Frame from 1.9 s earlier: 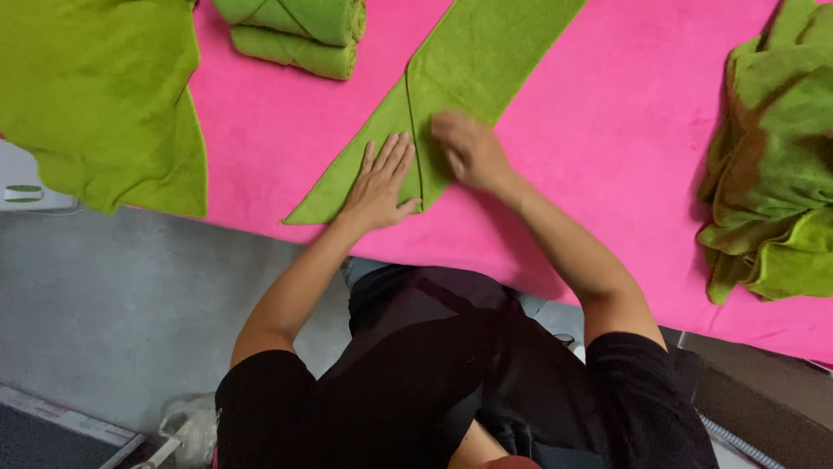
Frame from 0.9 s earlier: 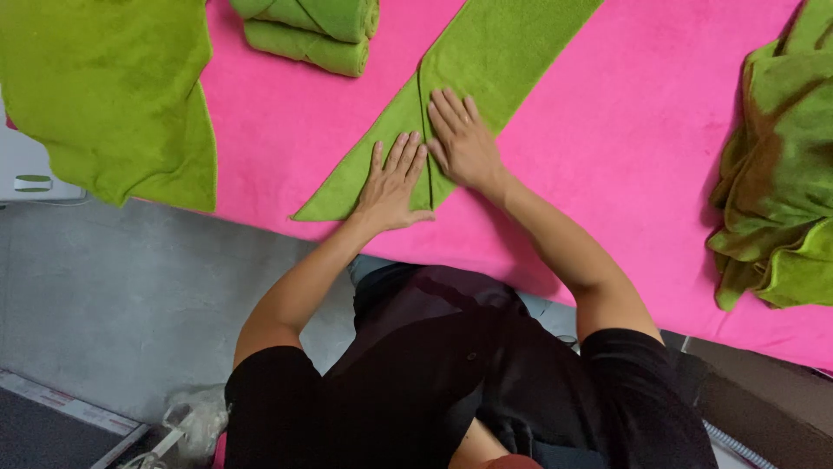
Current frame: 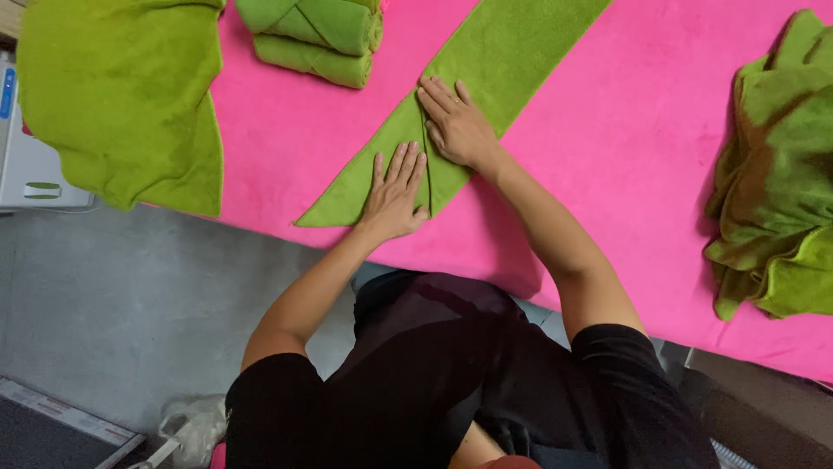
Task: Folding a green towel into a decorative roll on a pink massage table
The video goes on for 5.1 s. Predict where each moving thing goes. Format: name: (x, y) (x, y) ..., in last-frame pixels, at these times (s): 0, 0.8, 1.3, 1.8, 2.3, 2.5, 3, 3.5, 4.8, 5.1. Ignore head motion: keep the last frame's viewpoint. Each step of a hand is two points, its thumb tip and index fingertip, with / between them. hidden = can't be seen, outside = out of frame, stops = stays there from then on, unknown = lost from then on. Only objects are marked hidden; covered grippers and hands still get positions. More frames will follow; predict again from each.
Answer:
green towel: (471, 89) (471, 89) (471, 89) (471, 89) (471, 89) (476, 100) (467, 107) (467, 107) (536, 258) (529, 150)
left hand: (424, 211)/(424, 154) (405, 222)/(368, 180) (461, 146)/(442, 108) (498, 145)/(452, 72) (505, 148)/(449, 73) (502, 146)/(455, 75) (430, 214)/(442, 184) (427, 208)/(442, 186) (394, 213)/(403, 208) (412, 98)/(416, 96)
right hand: (426, 125)/(416, 91) (410, 215)/(413, 168) (443, 231)/(443, 232) (502, 119)/(509, 76) outside outside outside outside (765, 264)/(765, 267) (737, 125)/(743, 124)

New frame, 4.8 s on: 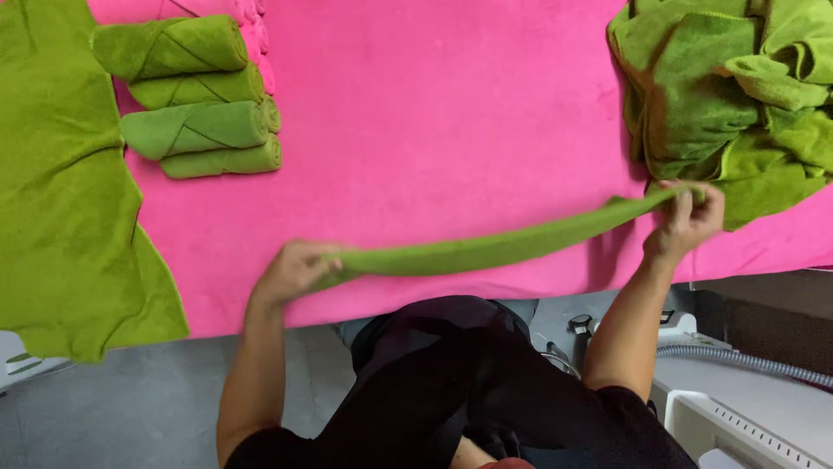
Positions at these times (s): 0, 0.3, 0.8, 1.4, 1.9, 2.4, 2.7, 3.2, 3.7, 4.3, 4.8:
green towel: (489, 250) (448, 152) (451, 155) (445, 156) (445, 156) (445, 156) (445, 156) (445, 156) (445, 156) (440, 153) (441, 150)
left hand: (339, 261)/(347, 253) (321, 148)/(326, 144) (286, 231)/(272, 255) (380, 160)/(368, 143) (374, 180)/(315, 165) (360, 207)/(318, 187) (447, 188)/(424, 133) (450, 195)/(426, 133) (469, 196)/(447, 127) (534, 167)/(530, 107) (535, 167)/(533, 104)
right hand: (686, 180)/(688, 183) (617, 64)/(621, 61) (612, 108)/(618, 121) (462, 129)/(461, 117) (393, 167)/(398, 127) (399, 163)/(407, 131) (448, 150)/(450, 113) (563, 95)/(578, 59) (577, 75)/(600, 44) (578, 97)/(599, 94) (577, 95)/(585, 76)

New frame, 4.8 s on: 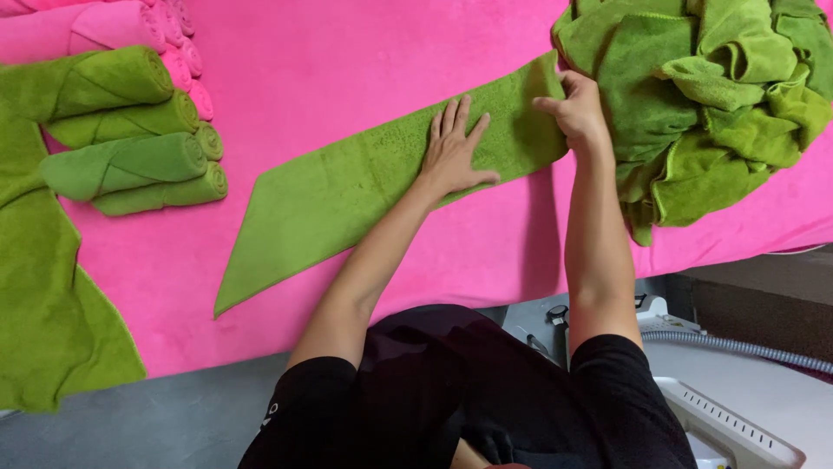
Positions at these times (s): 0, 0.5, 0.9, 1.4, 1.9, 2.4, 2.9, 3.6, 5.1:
green towel: (396, 169) (362, 188) (359, 188) (358, 188) (358, 188) (358, 188) (358, 188) (358, 188) (362, 182)
left hand: (496, 176)/(488, 113) (434, 154)/(403, 134) (414, 167)/(380, 124) (419, 181)/(399, 140) (420, 177)/(416, 132) (435, 203)/(411, 130) (434, 205)/(412, 130) (283, 238)/(224, 236) (273, 168)/(278, 172)
right hand: (529, 104)/(536, 84) (469, 124)/(461, 113) (455, 139)/(449, 112) (428, 148)/(438, 102) (418, 153)/(413, 119) (418, 144)/(437, 100) (423, 150)/(439, 109) (400, 168)/(423, 107) (463, 149)/(466, 93)

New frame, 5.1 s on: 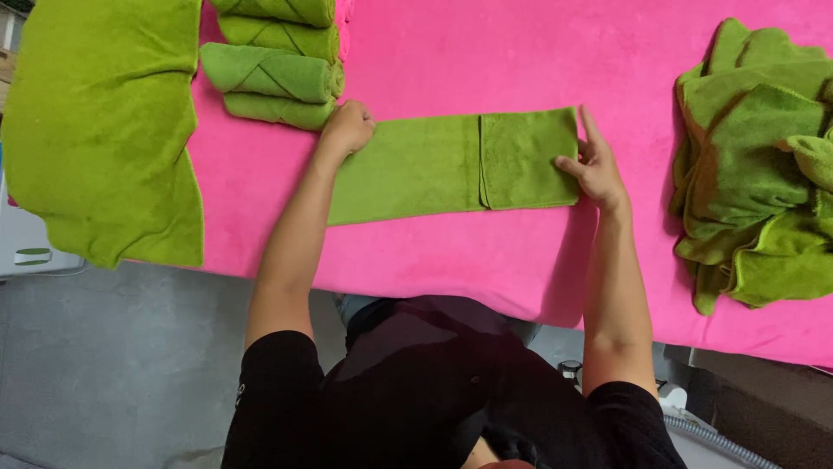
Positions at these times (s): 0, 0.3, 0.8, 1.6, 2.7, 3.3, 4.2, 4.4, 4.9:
green towel: (445, 164) (446, 164) (517, 146) (530, 130) stops
left hand: (374, 123)/(375, 129) (370, 120)/(373, 124) (486, 52)/(500, 58) (429, 7)/(435, 6) (509, 61)/(472, 14) (561, 236)/(562, 192) (567, 271)/(567, 260) (558, 269)/(566, 259) (558, 270)/(556, 267)
right hand: (556, 161)/(579, 110) (558, 177)/(564, 128) (588, 236)/(630, 207) (562, 249)/(619, 231) (551, 178)/(581, 149) (560, 195)/(569, 165) (573, 264)/(576, 249) (573, 254)/(575, 248) (629, 235)/(620, 233)

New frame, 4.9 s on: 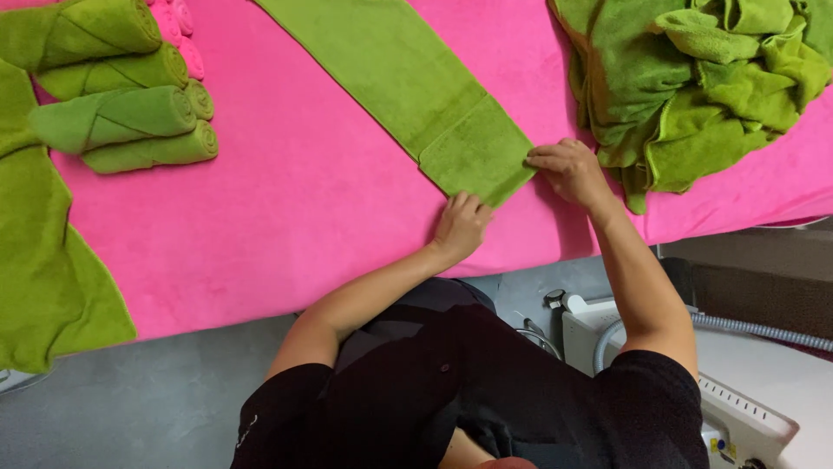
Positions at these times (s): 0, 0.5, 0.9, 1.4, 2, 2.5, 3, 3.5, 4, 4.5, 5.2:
left hand: (487, 216)/(484, 213) (476, 204)/(471, 201) (477, 207)/(477, 203) (470, 203)/(469, 196) (463, 192)/(462, 190) (459, 194)/(457, 180) (463, 133)/(448, 126) (454, 121)/(447, 115) (467, 149)/(488, 118) (448, 181)/(444, 168) (445, 174)/(433, 156)
right hand: (536, 161)/(527, 162) (525, 150)/(520, 138) (522, 157)/(514, 156) (521, 155)/(511, 154) (512, 148)/(503, 147) (487, 159)/(481, 149) (478, 172)/(473, 157) (474, 171)/(471, 155) (463, 165)/(466, 153) (447, 141)/(465, 145) (434, 131)/(455, 132)

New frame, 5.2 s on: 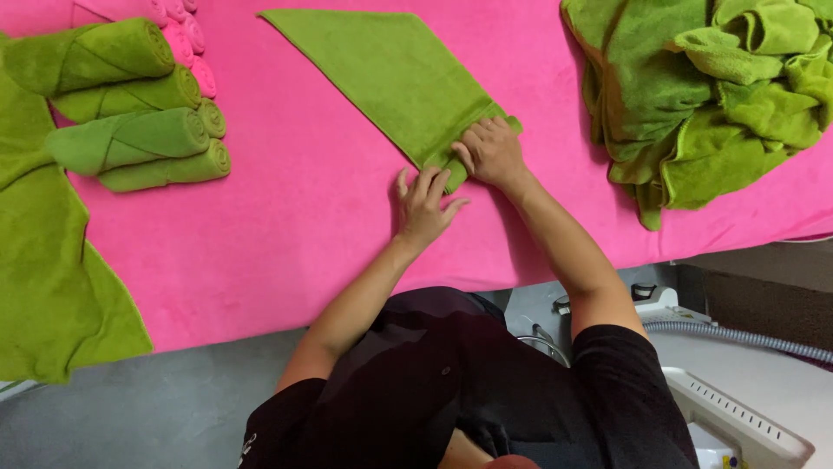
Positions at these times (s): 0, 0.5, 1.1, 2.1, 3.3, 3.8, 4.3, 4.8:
green towel: (411, 95) (412, 95) (409, 88) (395, 81) (396, 76) (396, 78) (395, 75) (391, 70)
left hand: (461, 190)/(449, 172) (449, 181)/(435, 171) (442, 171)/(436, 155) (424, 155)/(406, 140) (403, 88)/(394, 41) (387, 115)/(397, 92) (413, 147)/(393, 133) (401, 139)/(377, 112)
right hand: (450, 148)/(471, 148) (448, 155)/(463, 143) (439, 128)/(456, 128) (420, 115)/(435, 109) (421, 103)/(440, 112) (414, 99)/(433, 106) (409, 98)/(425, 98) (391, 79)/(411, 84)

